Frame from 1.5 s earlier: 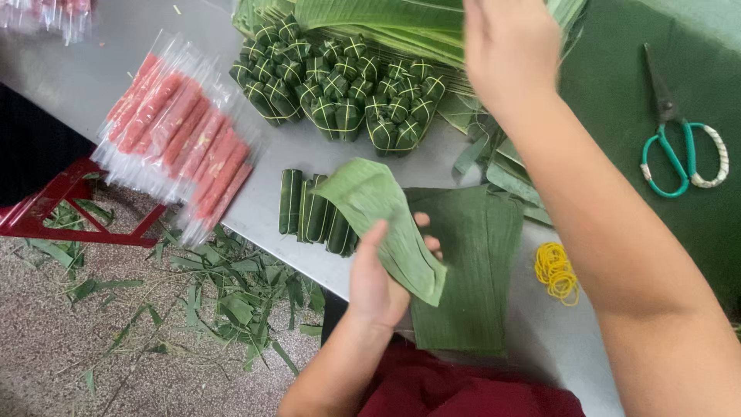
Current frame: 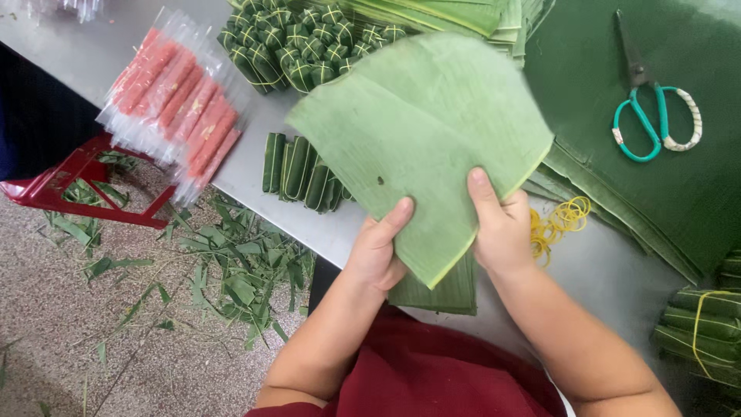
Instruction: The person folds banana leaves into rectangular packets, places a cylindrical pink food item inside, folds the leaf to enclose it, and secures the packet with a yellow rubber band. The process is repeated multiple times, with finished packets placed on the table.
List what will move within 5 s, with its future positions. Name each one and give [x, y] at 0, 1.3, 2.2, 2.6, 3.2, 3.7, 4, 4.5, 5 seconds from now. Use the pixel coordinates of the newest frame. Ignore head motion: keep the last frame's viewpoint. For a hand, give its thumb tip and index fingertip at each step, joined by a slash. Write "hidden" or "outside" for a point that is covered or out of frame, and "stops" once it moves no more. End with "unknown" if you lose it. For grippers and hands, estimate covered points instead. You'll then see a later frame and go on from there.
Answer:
light green banana leaf piece: [365, 162] [334, 173] [362, 186] [368, 192] [254, 196] [446, 256] [420, 241] [444, 278] [427, 228]
wide light green banana leaf sheet: [446, 139] [413, 171] [436, 180] [440, 186] [704, 214] hidden hidden hidden hidden
left hand: [405, 205]/[419, 180] [370, 191]/[370, 164] [409, 238]/[420, 193] [388, 194]/[412, 188] [228, 185]/[247, 151] [439, 259]/[461, 256] [401, 212]/[429, 217] [441, 280]/[433, 272] [211, 153]/[202, 142]
right hand: [478, 176]/[463, 162] [448, 207]/[428, 194] [422, 241]/[416, 219] [461, 202]/[436, 222] [512, 249]/[494, 218] [457, 213]/[447, 198] [428, 304]/[409, 261] [425, 233]/[457, 236] [431, 271]/[404, 250]

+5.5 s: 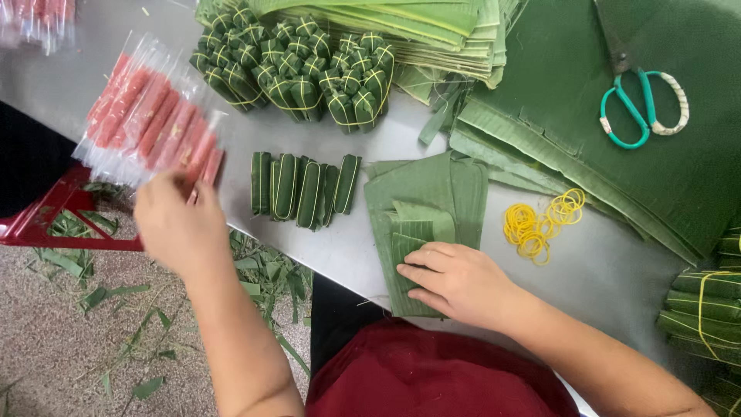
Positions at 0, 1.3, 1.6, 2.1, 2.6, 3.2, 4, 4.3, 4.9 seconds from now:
light green banana leaf piece: [419, 237] [420, 246] [420, 245] [424, 237] [409, 230] [412, 269] [414, 254] stops
dark green banana leaf wrapper: [410, 208] [410, 208] [410, 208] [410, 208] [410, 208] [418, 234] [426, 226] stops
pink meat stick in clear plastic: [199, 164] [416, 262] [418, 265] hidden hidden hidden hidden hidden hidden
left hand: [197, 177]/[180, 173] [403, 266]/[395, 263] [410, 303]/[399, 264] [417, 279]/[420, 262] [414, 292]/[418, 278] [418, 322]/[419, 302] [426, 322]/[430, 276] [425, 325]/[426, 277] [420, 323]/[426, 282]
right hand: [412, 294]/[402, 270] [439, 271]/[437, 259] [442, 294]/[432, 266] [432, 275]/[433, 249] [432, 249]/[423, 228] [444, 304]/[425, 268] [457, 320]/[427, 263] [461, 316]/[430, 263] [467, 322]/[430, 266]

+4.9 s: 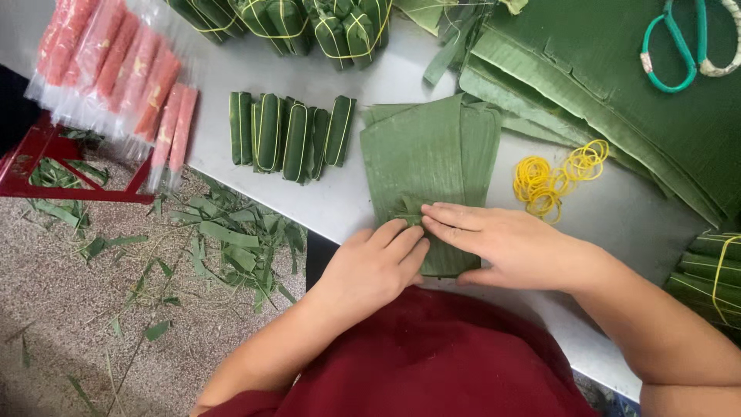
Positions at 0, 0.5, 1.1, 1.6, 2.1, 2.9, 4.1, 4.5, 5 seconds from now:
dark green banana leaf wrapper: [417, 183] [416, 185] [418, 184] [414, 178] [416, 174] [409, 181] [403, 181] [403, 176] [400, 163]
left hand: [413, 281]/[421, 239] [403, 269]/[409, 246] [418, 263]/[411, 237] [419, 230]/[423, 216] [419, 222]/[418, 217] [413, 220]/[412, 211] [414, 214]/[412, 204] [408, 219]/[403, 202] [392, 195]/[387, 177]
right hand: [465, 281]/[426, 221] [462, 278]/[425, 222] [461, 282]/[426, 217] [457, 257]/[443, 217] [474, 190]/[473, 173] [226, 327]/[170, 314] [434, 246]/[422, 216] [424, 222]/[418, 199] [409, 194]/[404, 170]

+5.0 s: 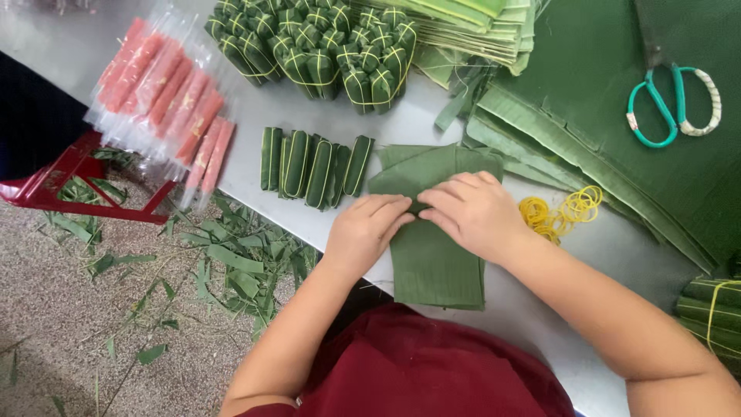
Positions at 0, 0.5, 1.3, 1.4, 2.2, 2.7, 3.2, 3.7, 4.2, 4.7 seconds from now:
dark green banana leaf wrapper: [419, 191] [409, 182] [415, 250] [418, 250] [427, 249] [450, 275] [441, 255] [469, 267] [453, 263] [436, 262]
yellow rubber band: hidden hidden hidden hidden hidden hidden hidden hidden [553, 211] [464, 237]
left hand: [410, 220]/[406, 203] [404, 211]/[397, 179] [423, 249]/[422, 204] [428, 254]/[423, 197] [440, 278]/[427, 213] [435, 273]/[459, 241] [444, 303]/[434, 216] [465, 299]/[458, 229] [460, 314]/[436, 216] [424, 319]/[446, 217]
right hand: [424, 220]/[422, 198] [428, 211]/[413, 184] [436, 282]/[417, 237] [433, 294]/[414, 237] [437, 271]/[422, 227] [441, 274]/[433, 260] [467, 228]/[457, 207] [475, 234]/[459, 228] [556, 212]/[560, 207] [470, 257]/[467, 250]

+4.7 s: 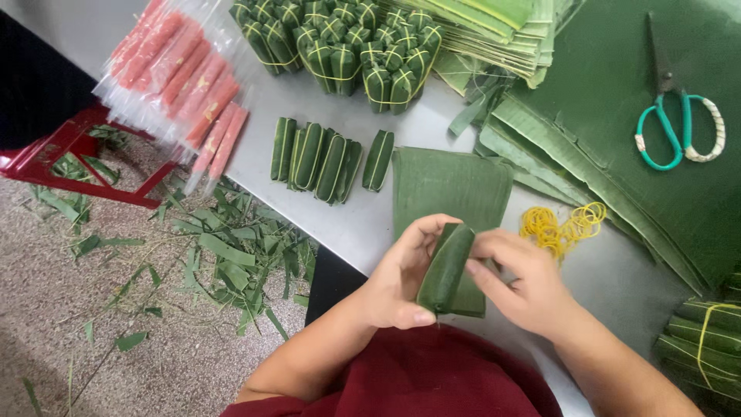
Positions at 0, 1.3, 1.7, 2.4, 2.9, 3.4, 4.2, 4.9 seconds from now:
dark green banana leaf wrapper: [446, 269] [429, 257] [437, 229] [366, 250] [263, 138] [265, 127] [288, 141] [288, 141]
yellow rubber band: [472, 246] [459, 225] [435, 241] [366, 250] [265, 138] [267, 125] [286, 140] [286, 140]
left hand: [437, 324]/[460, 224] [456, 288]/[408, 235] [456, 273]/[419, 189] [375, 287]/[365, 199] [301, 203]/[290, 152] [266, 150]/[264, 148] [302, 173]/[275, 149] [397, 194]/[401, 169]
right hand: [477, 266]/[474, 259] [469, 236]/[443, 204] [456, 265]/[439, 232] [474, 242]/[453, 261] [443, 258]/[432, 255] [437, 261]/[427, 256] [451, 199]/[446, 189] unknown

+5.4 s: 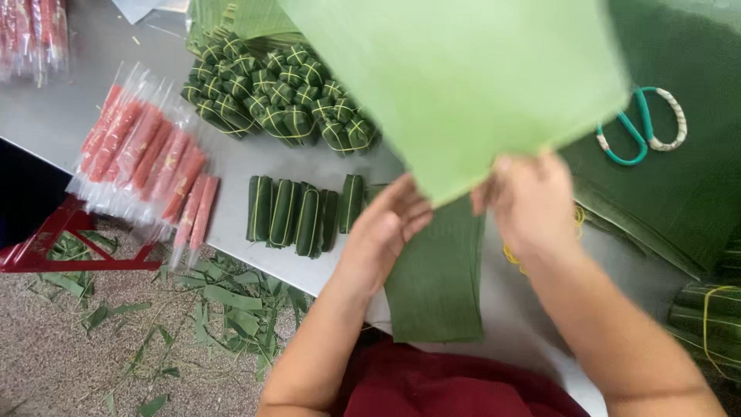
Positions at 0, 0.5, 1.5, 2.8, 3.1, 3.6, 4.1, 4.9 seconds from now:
pair of light green banana leaf sheets: [469, 75] [443, 162] [413, 192] [362, 202] [369, 205] [351, 196] [241, 222] [422, 280]
thin banana leaf strip: hidden hidden [439, 319] hidden outside hidden hidden hidden
rectangular light green leaf piece: hidden hidden hidden hidden hidden [391, 155] [492, 61] [436, 58]
left hand: [392, 211]/[415, 173] [387, 193]/[402, 182] [390, 214]/[395, 190] [321, 204]/[325, 184] [352, 217]/[357, 197] [354, 224]/[357, 203] [234, 231]/[238, 204] [392, 231]/[429, 231]
right hand: [502, 165]/[494, 144] [470, 229]/[459, 238] [442, 271]/[437, 246] unknown

